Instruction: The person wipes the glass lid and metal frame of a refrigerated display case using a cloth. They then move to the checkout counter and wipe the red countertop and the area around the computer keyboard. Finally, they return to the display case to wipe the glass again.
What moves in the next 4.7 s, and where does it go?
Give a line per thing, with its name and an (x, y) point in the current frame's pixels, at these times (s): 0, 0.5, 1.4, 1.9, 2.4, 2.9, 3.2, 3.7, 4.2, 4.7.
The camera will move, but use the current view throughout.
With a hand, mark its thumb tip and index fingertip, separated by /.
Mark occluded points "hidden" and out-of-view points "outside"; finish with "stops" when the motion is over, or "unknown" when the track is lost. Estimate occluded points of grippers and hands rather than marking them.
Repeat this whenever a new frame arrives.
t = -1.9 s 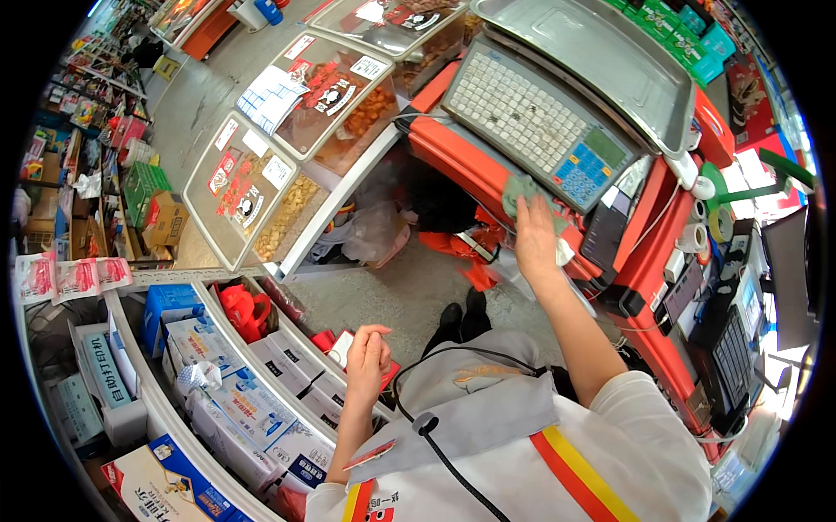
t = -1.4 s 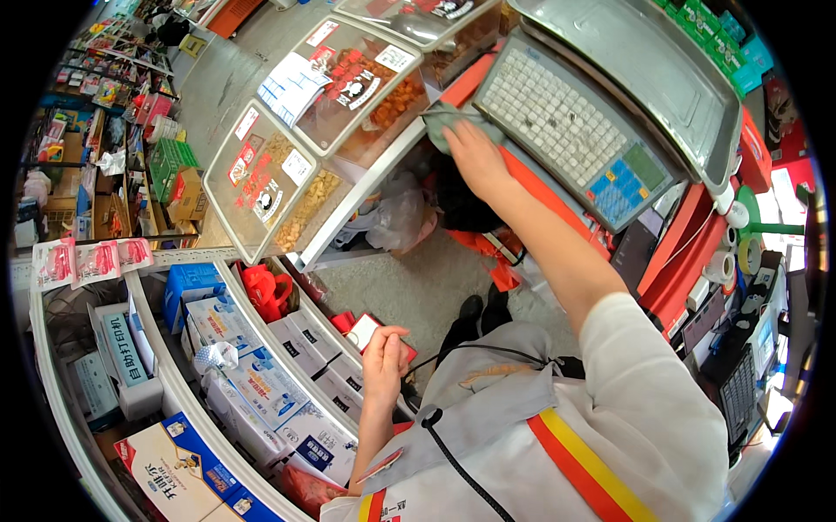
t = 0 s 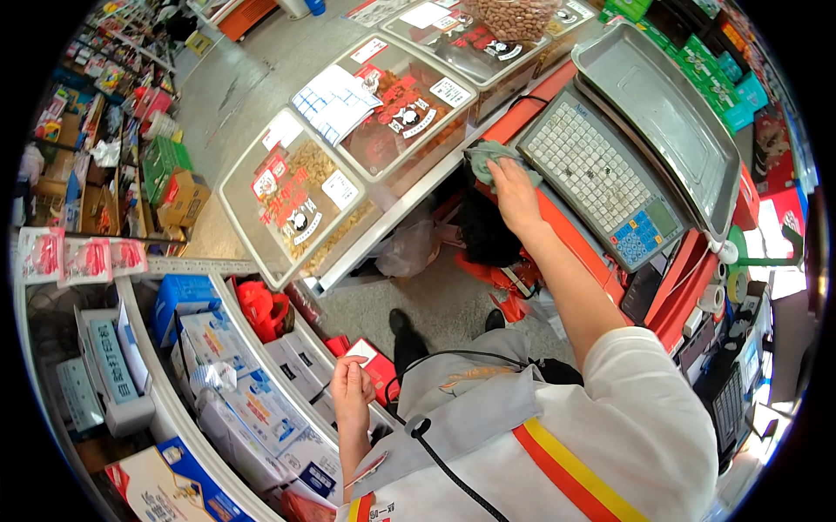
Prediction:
green cleaning cloth: (495, 162) (533, 215) (522, 123) (512, 137) (501, 139) (498, 139) (457, 171) (428, 305) (381, 234) (280, 112)
crumpled white paper scrap: hidden hidden hidden hidden hidden hidden hidden hidden (190, 151) (186, 91)
left hand: (351, 362)/(363, 361) (212, 283)/(221, 286) (220, 238)/(229, 240) (203, 257)/(210, 260) (208, 268)/(216, 272) (209, 250)/(217, 253) (218, 209)/(225, 212) (219, 195)/(226, 197) (193, 156)/(197, 133) (190, 90)/(192, 86)
right hand: (500, 185)/(494, 165) (546, 213)/(555, 195) (498, 137)/(504, 133) (488, 147)/(494, 142) (485, 147)/(492, 139) (480, 151)/(488, 144) (461, 197)/(463, 176) (438, 334)/(448, 301) (386, 260)/(395, 230) (277, 116)/(286, 104)

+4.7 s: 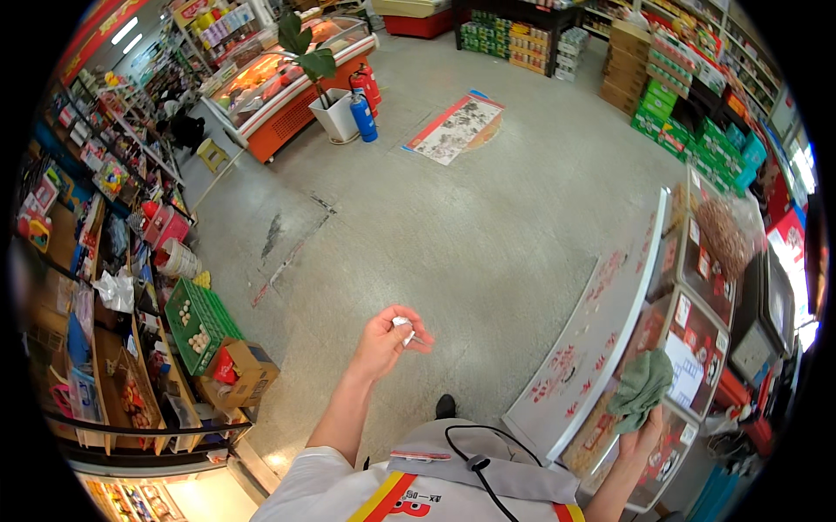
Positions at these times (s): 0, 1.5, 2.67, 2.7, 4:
green cleaning cloth: (640, 388) (274, 168) (203, 156) (204, 156) (306, 104)
left hand: (414, 328)/(419, 322) (170, 239)/(181, 240) (140, 238)/(143, 245) (143, 238)/(145, 245) (218, 41)/(217, 44)
right hand: (658, 399)/(653, 381) (275, 157)/(273, 162) (202, 149)/(206, 153) (202, 148)/(206, 152) (310, 101)/(312, 101)

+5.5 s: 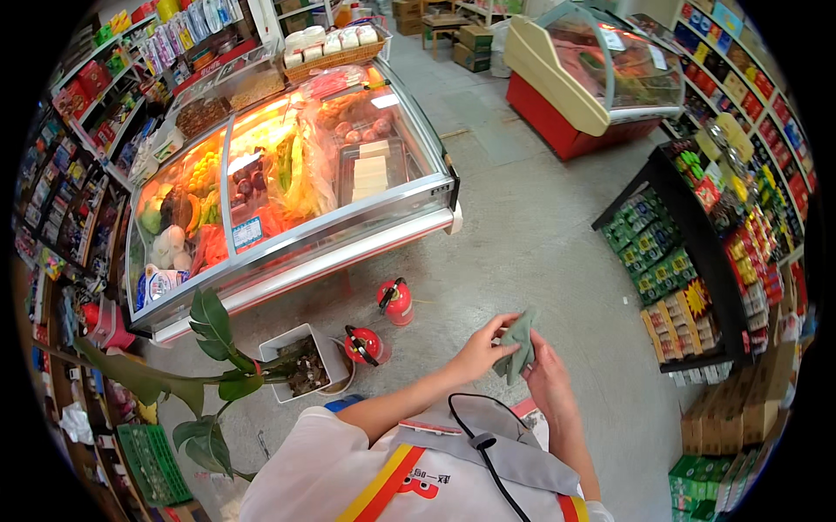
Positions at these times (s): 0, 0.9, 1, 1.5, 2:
green cleaning cloth: (517, 345) (363, 158) (350, 139) (356, 122) (364, 143)
left hand: (517, 345)/(519, 315) (386, 166)/(373, 155) (371, 145)/(358, 136) (373, 128)/(365, 121) (393, 144)/(376, 137)
right hand: (545, 343)/(525, 331) (536, 143)/(529, 151) (525, 131)/(520, 139) (474, 95)/(471, 102) (384, 90)/(369, 85)

